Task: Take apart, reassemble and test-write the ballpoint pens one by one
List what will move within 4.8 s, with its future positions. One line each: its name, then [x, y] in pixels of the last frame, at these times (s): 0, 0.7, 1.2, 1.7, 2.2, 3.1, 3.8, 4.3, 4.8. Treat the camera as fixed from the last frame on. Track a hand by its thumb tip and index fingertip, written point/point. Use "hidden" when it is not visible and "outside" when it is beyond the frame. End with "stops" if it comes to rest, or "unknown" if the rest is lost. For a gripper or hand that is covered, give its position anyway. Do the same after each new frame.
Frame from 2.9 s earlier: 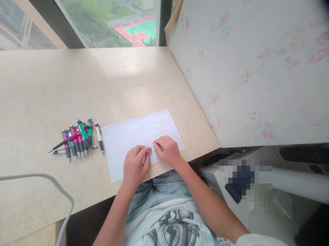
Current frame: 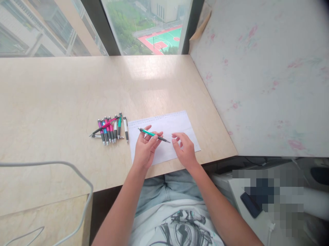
green pen barrel: [147, 133] [157, 133] [155, 133] [152, 134] [149, 139] [149, 139] [147, 141] [150, 139] [155, 142]
black pen grip section: [163, 139] [172, 133] [172, 134] [167, 136] [168, 137] [168, 135] [167, 137] [165, 137] [172, 137]
left hand: [158, 137]/[152, 129] [163, 135]/[163, 132] [159, 134]/[162, 131] [161, 133]/[160, 134] [164, 140]/[165, 137] [165, 137]/[165, 134] [163, 138]/[164, 136] [166, 137]/[168, 135] [164, 142]/[164, 137]
right hand: [175, 140]/[172, 136] [178, 131]/[176, 141] [179, 131]/[179, 141] [173, 134]/[176, 143] [172, 132]/[177, 144] [173, 130]/[176, 142] [172, 131]/[176, 144] [170, 134]/[171, 144] [172, 131]/[172, 146]

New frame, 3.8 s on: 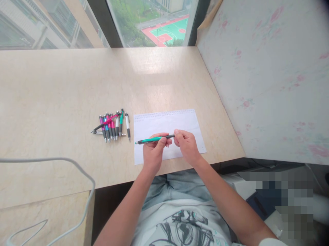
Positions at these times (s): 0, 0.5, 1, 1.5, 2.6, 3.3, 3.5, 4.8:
green pen barrel: [149, 140] [152, 137] [157, 141] [155, 137] [155, 138] [155, 138] [156, 139] [151, 137]
black pen grip section: [171, 136] [168, 136] [176, 137] [175, 137] [174, 137] [174, 136] [174, 137] [187, 130]
left hand: [166, 137]/[167, 134] [169, 136]/[171, 133] [167, 141]/[168, 136] [161, 135]/[165, 136] [162, 137]/[165, 135] [162, 138]/[163, 136] [163, 138]/[164, 136] [154, 137]/[157, 136]
right hand: [176, 130]/[179, 144] [174, 133]/[175, 143] [176, 130]/[175, 145] [170, 136]/[170, 142] [173, 138]/[172, 132] [173, 139]/[174, 133] [173, 138]/[172, 132] [192, 132]/[189, 130]

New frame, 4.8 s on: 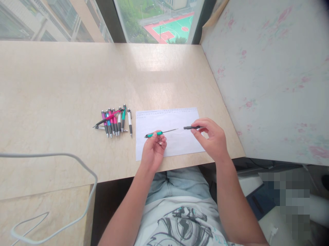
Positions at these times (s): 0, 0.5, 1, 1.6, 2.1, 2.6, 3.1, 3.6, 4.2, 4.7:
green pen barrel: [154, 134] [152, 134] [152, 134] [153, 134] [153, 134] [152, 134] [152, 135] [145, 135] stops
black pen grip section: [191, 127] [185, 121] [185, 123] [186, 122] [185, 123] [181, 124] stops
thin ink refill: [170, 131] [168, 130] [170, 131] [170, 131] [170, 131] [169, 131] [171, 137] [163, 135] stops
left hand: [157, 133]/[159, 133] [155, 134]/[158, 132] [156, 133]/[159, 132] [157, 133]/[159, 132] [157, 134]/[159, 132] [158, 133]/[159, 132] [157, 134]/[158, 134] [151, 134]/[152, 133] stops
right hand: [195, 130]/[192, 128] [185, 123]/[185, 122] [185, 124]/[184, 120] [186, 124]/[185, 120] [185, 124]/[185, 119] [178, 131]/[175, 126] [177, 138]/[173, 138] [178, 125]/[176, 126] [178, 124]/[175, 125] [181, 123]/[177, 121]

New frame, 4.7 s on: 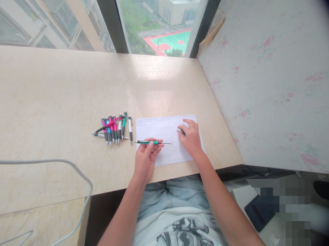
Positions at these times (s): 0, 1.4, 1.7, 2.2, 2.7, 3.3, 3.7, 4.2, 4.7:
green pen barrel: [148, 142] [160, 147] [159, 149] [169, 153] [153, 144] [153, 145] [162, 135] [167, 129] [169, 134]
thin ink refill: [166, 143] [173, 129] stops
left hand: [154, 142]/[154, 140] [167, 148]/[169, 148] [166, 149]/[169, 149] [175, 154]/[178, 151] [159, 145]/[151, 135] [158, 149]/[149, 137] [165, 142]/[162, 129] [168, 135]/[164, 123] [170, 158]/[169, 160]
right hand: [182, 130]/[178, 129] [178, 136]/[177, 133] [177, 149]/[175, 150] [175, 150]/[172, 151] [174, 143]/[173, 145] [173, 133]/[170, 131] [190, 141]/[188, 141] [194, 143]/[191, 143] [183, 153]/[183, 161]

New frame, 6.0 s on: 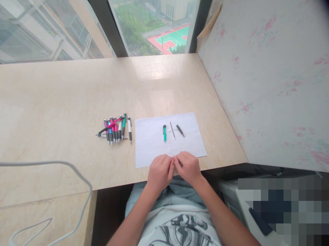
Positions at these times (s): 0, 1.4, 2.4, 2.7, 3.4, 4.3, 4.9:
green pen barrel: [164, 133] [158, 133] [156, 144] [159, 145] [161, 145] [155, 144] [157, 146]
small white pen clicker piece: [170, 131] [170, 131] [166, 143] [169, 146] hidden hidden hidden
left hand: [172, 163]/[173, 167] [160, 138]/[160, 128] [155, 145]/[153, 141] [158, 147]/[154, 142] [161, 147]/[158, 143] [155, 146]/[152, 142] [158, 147]/[156, 141]
right hand: [176, 158]/[178, 166] [182, 155]/[179, 161] [169, 144]/[166, 144] [172, 147]/[169, 148] [170, 149]/[169, 149] [176, 144]/[175, 145] [175, 138]/[172, 137]

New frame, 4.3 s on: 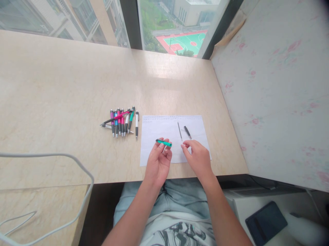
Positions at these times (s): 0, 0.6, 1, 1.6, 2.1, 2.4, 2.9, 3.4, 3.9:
black pen grip section: [188, 132] [188, 132] [188, 132] [188, 132] [188, 132] [188, 132] [188, 132] [188, 132] [196, 143]
thin ink refill: [180, 131] [174, 132] [175, 139] [188, 148] [183, 147] [184, 147] [185, 144] [176, 142] [178, 142]
right hand: [184, 145]/[183, 146] [182, 139]/[179, 137] [183, 146]/[180, 144] [200, 151]/[199, 152] [191, 151]/[190, 152] [190, 146]/[189, 150] [179, 150]/[183, 148] [191, 136]/[190, 135] [203, 147]/[202, 143]

